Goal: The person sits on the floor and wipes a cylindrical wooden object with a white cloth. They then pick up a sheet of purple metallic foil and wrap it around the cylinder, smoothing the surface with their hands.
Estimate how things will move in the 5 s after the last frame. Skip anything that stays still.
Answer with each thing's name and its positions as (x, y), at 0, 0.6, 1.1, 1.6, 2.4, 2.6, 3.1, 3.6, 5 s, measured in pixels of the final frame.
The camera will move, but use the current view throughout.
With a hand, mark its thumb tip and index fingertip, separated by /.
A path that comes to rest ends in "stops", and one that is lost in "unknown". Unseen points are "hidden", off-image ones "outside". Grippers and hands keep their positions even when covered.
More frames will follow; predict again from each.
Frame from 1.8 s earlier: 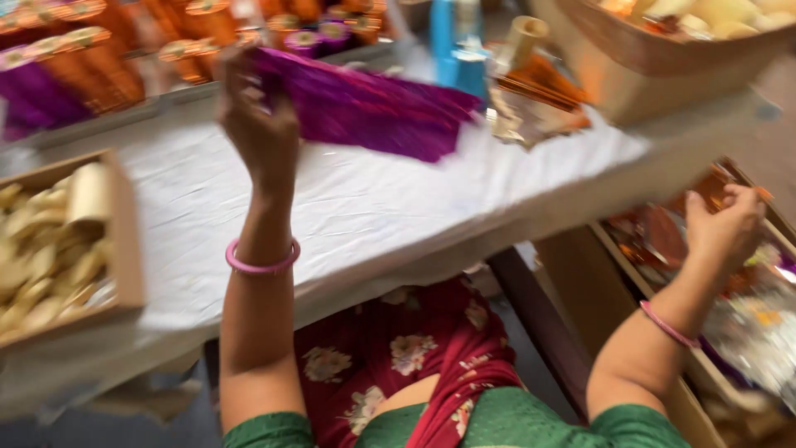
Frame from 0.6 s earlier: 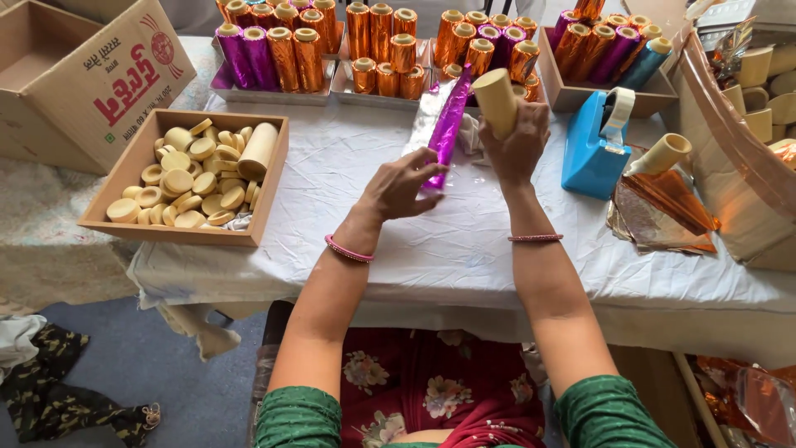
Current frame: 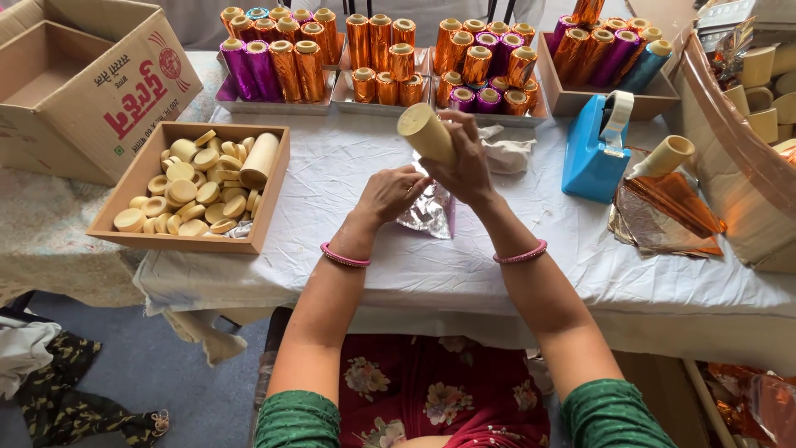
purple and silver foil sheet: (430, 193) (446, 176) (438, 181) (424, 172) stops
pale wooden cylinder: (429, 136) (441, 159) (443, 148) (428, 174) (426, 167) (420, 169) (398, 147) (426, 151) (441, 166)
white wiping cloth: (506, 152) (506, 152) (506, 152) (506, 152) (410, 161) (416, 162) (420, 147) (436, 134) (464, 117)
left hand: (431, 181)/(423, 189) (430, 208)/(413, 151) (430, 202)/(418, 165) (413, 211)/(399, 163) (414, 184)/(404, 157) (425, 188)/(410, 159) (387, 132)/(386, 117) (441, 168)/(425, 124) (438, 151)/(443, 139)
right hand: (422, 157)/(438, 123) (440, 180)/(455, 154) (438, 168)/(443, 148) (430, 194)/(433, 163) (399, 179)/(398, 149) (417, 163)/(424, 152) (407, 182)/(417, 128) (424, 153)/(431, 117) (470, 132)/(468, 107)

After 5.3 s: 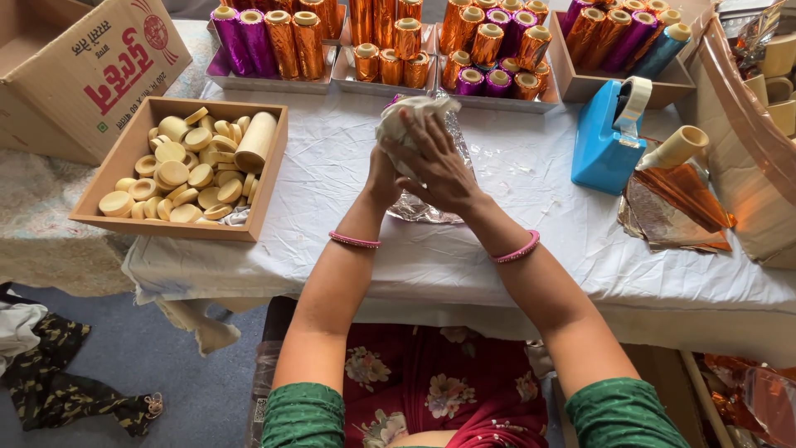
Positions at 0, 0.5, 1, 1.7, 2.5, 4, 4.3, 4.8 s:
purple and silver foil sheet: (429, 167) (429, 167) (429, 167) (429, 167) (429, 167) (429, 167) (429, 167) (405, 184)
pale wooden cylinder: (408, 152) (419, 138) (420, 141) (427, 151) (424, 141) (413, 157) (420, 148) (387, 134)
white wiping cloth: (410, 124) (449, 123) (437, 101) (444, 125) (440, 131) (420, 118) (451, 143) (456, 181)
left hand: (387, 125)/(413, 116) (405, 123)/(421, 120) (403, 123)/(424, 116) (442, 155)/(430, 128) (436, 160)/(420, 117) (392, 121)/(424, 127) (414, 128)/(420, 118) (372, 114)/(368, 105)
right hand: (395, 177)/(385, 138) (447, 125)/(437, 118) (419, 149)/(424, 109) (436, 128)/(441, 116) (417, 141)/(430, 114) (404, 153)/(401, 131) (460, 111)/(455, 118) (419, 177)/(450, 182)

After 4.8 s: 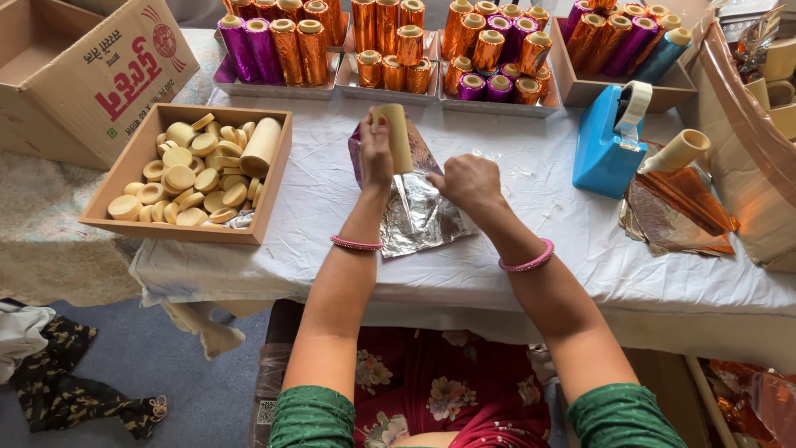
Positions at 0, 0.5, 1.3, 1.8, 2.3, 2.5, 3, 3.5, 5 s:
pale wooden cylinder: (394, 138) (433, 160) (442, 148) (396, 129) (436, 165) (431, 160) (418, 146) (419, 143) hidden
white wiping cloth: (463, 184) (446, 114) (461, 123) (447, 166) (452, 125) (436, 125) (444, 119) (453, 122) (424, 130)
left hand: (380, 119)/(376, 109) (432, 139)/(432, 124) (455, 170)/(437, 132) (405, 128)/(394, 119) (449, 170)/(439, 141) (414, 135)/(424, 122) (406, 131)/(422, 123) (409, 131)/(418, 124) (414, 137)/(432, 135)
right hand: (426, 180)/(457, 186) (440, 139)/(455, 101) (450, 126)/(464, 119) (432, 175)/(442, 161) (443, 136)/(449, 105) (405, 174)/(409, 131) (417, 165)/(430, 113) (455, 127)/(455, 105) (415, 160)/(413, 126)

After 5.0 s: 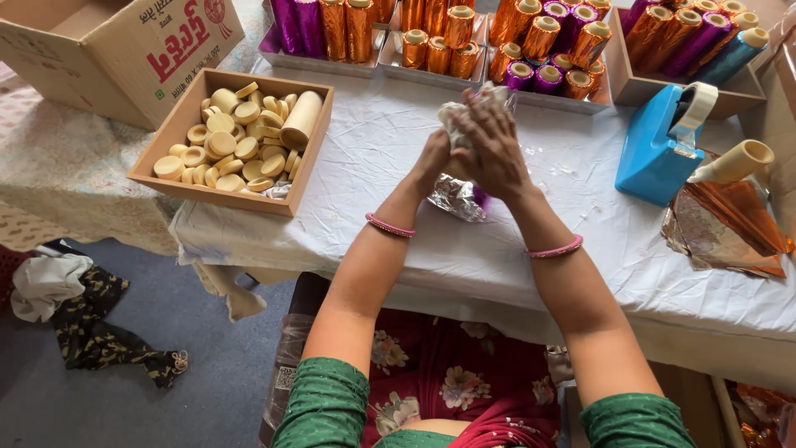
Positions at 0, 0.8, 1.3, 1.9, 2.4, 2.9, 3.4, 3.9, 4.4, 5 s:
purple and silver foil sheet: (458, 187) (458, 187) (458, 187) (458, 187) (480, 169) (475, 164) (470, 163) (468, 148) stops
pale wooden cylinder: hidden (461, 137) (453, 119) (503, 118) (479, 137) (470, 144) (464, 148) (467, 157) stops
white wiping cloth: (470, 116) (489, 124) (563, 93) (594, 162) stops
left hand: (455, 124)/(472, 124) (455, 120)/(448, 108) (443, 111)/(424, 110) (476, 142)/(453, 119) (477, 195)/(465, 116) (459, 191)/(444, 112) (460, 172)/(464, 127) (465, 149)/(460, 144) (457, 160)/(461, 145) (462, 151)/(457, 148)
right hand: (455, 147)/(456, 111) (487, 123)/(488, 104) (542, 95)/(546, 91) (515, 116)/(534, 90) (455, 158)/(472, 109) (463, 165)/(472, 129) (468, 174)/(482, 163) (483, 195)/(477, 187) (480, 168)/(487, 139) (486, 158)/(488, 150)

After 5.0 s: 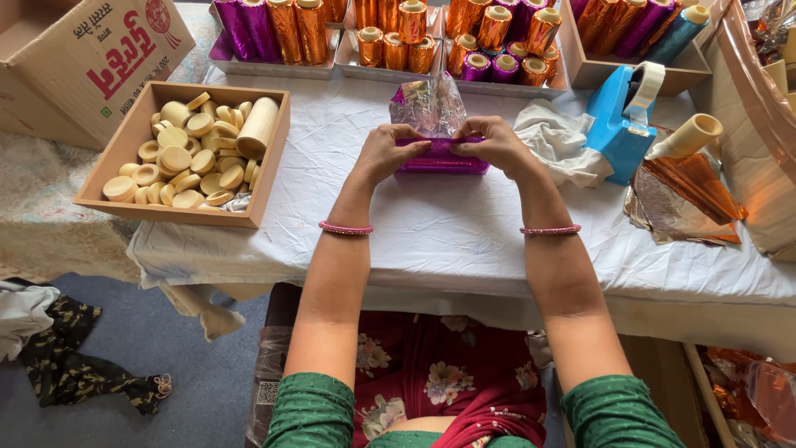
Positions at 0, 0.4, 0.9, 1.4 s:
purple and silver foil sheet: (437, 137) (433, 141) (432, 144) (442, 161)
pale wooden cylinder: (440, 152) (435, 154) (434, 159) (439, 172)
left hand: (428, 146)/(424, 142) (427, 143)/(423, 145) (426, 142)/(421, 144) (428, 181)/(433, 154)
right hand: (452, 151)/(454, 142) (442, 131)/(446, 129) (442, 173)/(444, 144) (440, 188)/(444, 153)

